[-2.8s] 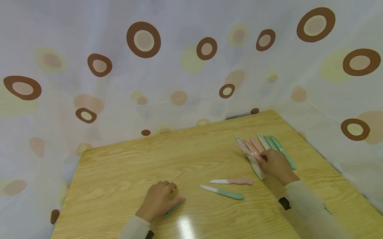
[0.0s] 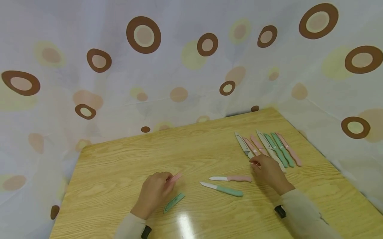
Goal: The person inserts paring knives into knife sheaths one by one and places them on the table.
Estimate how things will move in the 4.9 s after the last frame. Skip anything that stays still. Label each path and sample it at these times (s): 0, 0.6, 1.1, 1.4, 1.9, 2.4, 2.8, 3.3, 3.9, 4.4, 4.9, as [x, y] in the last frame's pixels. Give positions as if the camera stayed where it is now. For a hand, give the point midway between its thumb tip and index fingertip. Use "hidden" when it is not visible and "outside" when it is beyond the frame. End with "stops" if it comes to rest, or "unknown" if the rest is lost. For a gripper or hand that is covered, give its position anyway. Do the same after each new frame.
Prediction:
pink-handled paring knife: [231, 178] [231, 178] [231, 179] [231, 179] [219, 167] [213, 169] [204, 171] [202, 171] [212, 172] [276, 145] [295, 149]
pink knife sheath: [173, 180] [176, 167] [180, 170] [180, 170] [182, 171] [183, 171] [186, 173] [187, 173] [195, 173] [265, 137] [288, 139]
left hand: [179, 178] [181, 167] [185, 169] [185, 169] [185, 170] [185, 170] [190, 171] [191, 171] [189, 172] [182, 192] [181, 199]
right hand: [253, 161] [237, 175] [238, 177] [237, 177] [225, 167] [221, 167] [213, 168] [211, 169] [220, 170] [279, 149] [301, 154]

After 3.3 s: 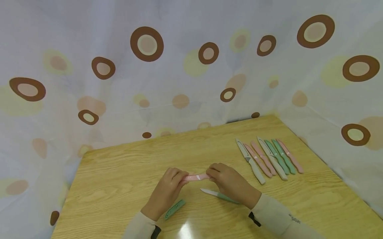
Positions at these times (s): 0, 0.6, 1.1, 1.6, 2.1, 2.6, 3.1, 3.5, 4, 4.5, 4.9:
pink-handled paring knife: [203, 177] [212, 178] [277, 151] [296, 155] stops
pink knife sheath: [188, 178] [196, 179] [266, 143] [288, 145] stops
green knife sheath: [175, 208] [175, 208] [175, 208] [174, 206] [174, 206] [174, 205] [175, 206] [174, 193] [170, 167] [171, 168] [172, 170]
left hand: [192, 176] [190, 178] [183, 198] [181, 205] [182, 206] [182, 204] [181, 206] [181, 190] [176, 167] [177, 168] [178, 170]
right hand: [212, 175] [221, 175] [280, 155] [302, 160] [302, 159] [275, 157] [244, 178] [237, 184] [228, 194] stops

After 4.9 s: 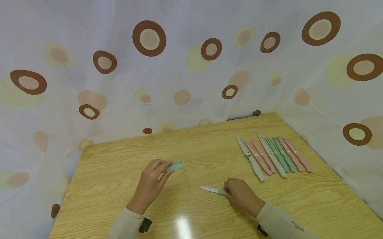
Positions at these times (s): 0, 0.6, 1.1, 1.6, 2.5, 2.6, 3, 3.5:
green-handled paring knife: [222, 192] [217, 172] [212, 170] [210, 171] [203, 176] [205, 177] [255, 163] hidden
green knife sheath: [174, 167] [175, 169] [177, 170] [179, 172] [187, 177] [189, 178] [240, 156] hidden
left hand: [179, 166] [179, 168] [182, 169] [183, 171] [193, 175] [194, 175] [185, 179] unknown
right hand: [228, 193] [223, 173] [219, 171] [219, 168] [213, 174] [215, 174] [259, 165] unknown

